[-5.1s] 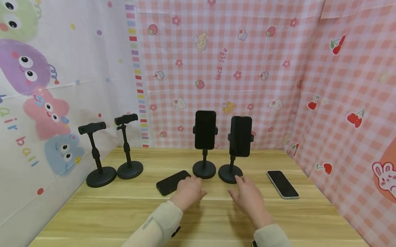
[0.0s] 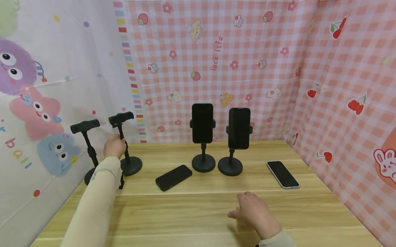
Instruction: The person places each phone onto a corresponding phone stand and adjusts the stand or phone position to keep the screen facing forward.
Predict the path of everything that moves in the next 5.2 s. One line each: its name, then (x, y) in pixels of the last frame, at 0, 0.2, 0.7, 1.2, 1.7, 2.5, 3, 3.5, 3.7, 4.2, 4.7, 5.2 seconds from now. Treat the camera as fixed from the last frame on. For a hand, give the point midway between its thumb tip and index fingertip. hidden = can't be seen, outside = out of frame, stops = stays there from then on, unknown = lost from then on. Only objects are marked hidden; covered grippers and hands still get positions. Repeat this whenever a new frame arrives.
black phone stand with round base: (124, 144) (127, 145) (137, 144) (150, 144) (159, 146) (166, 149) stops
black smartphone: (174, 178) (174, 178) (174, 178) (174, 178) (174, 178) (174, 178) (174, 178) (174, 178) (174, 178) (174, 178) (178, 188) (178, 188)
left hand: (126, 140) (128, 139) (138, 139) (150, 139) (159, 139) (167, 143) stops
right hand: (231, 203) (231, 203) (230, 203) (230, 203) (231, 204) (229, 204) (225, 200) (213, 193) (207, 190) (196, 181) (191, 179) (189, 180)

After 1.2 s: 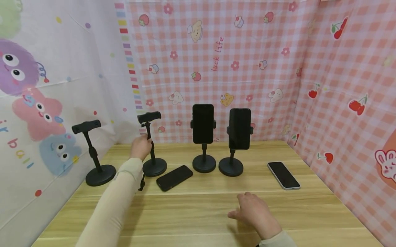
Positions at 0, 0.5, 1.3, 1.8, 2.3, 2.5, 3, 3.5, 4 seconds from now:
black phone stand with round base: (151, 145) (160, 146) (167, 149) stops
black smartphone: (174, 178) (174, 178) (174, 178) (174, 178) (174, 178) (174, 178) (174, 178) (178, 189) (178, 189)
left hand: (151, 139) (160, 140) (168, 143) stops
right hand: (231, 204) (231, 204) (229, 205) (225, 201) (214, 193) (208, 190) (196, 181) (191, 179) (190, 181)

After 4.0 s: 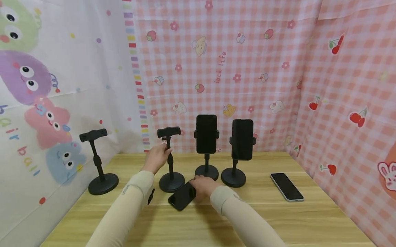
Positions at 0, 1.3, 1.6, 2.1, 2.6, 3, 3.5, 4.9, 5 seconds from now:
black smartphone: (184, 194) (181, 193) (181, 193) (184, 196) (186, 198) (185, 200) (185, 199) (180, 204) (180, 205)
right hand: (192, 190) (187, 186) (189, 187) (195, 192) (195, 197) (193, 197) (193, 198) (192, 207) (192, 207)

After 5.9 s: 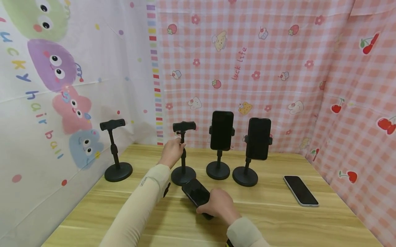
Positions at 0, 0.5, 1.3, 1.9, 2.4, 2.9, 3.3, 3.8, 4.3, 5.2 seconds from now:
black smartphone: (200, 198) (203, 195) (203, 184) (204, 179) (204, 177) (205, 173) (205, 171) (204, 168) (205, 165) (204, 161)
left hand: (184, 143) (185, 144) (185, 145) (186, 146) (186, 146) (186, 148) (185, 151) (182, 153) (179, 147) (176, 136)
right hand: (203, 201) (206, 199) (203, 188) (206, 182) (206, 180) (206, 177) (206, 175) (206, 173) (206, 169) (204, 165)

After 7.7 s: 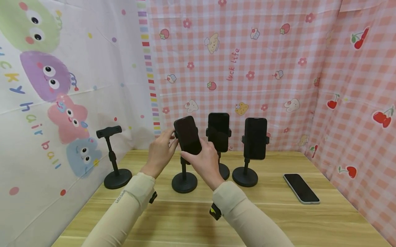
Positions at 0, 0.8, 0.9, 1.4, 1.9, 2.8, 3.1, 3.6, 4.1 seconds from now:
black smartphone: (189, 139) (187, 134) stops
right hand: (188, 145) (183, 142) (183, 142) (185, 137) (186, 136) (187, 137) (188, 137) (188, 136) (189, 133)

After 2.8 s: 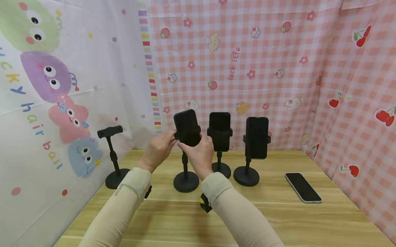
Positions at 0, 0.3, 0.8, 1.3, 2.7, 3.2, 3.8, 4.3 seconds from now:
left hand: (177, 135) (178, 135) (183, 132) (182, 132) (178, 128) stops
right hand: (188, 137) (189, 137) (189, 136) (190, 132) (190, 128) (188, 129) (188, 128) (190, 124)

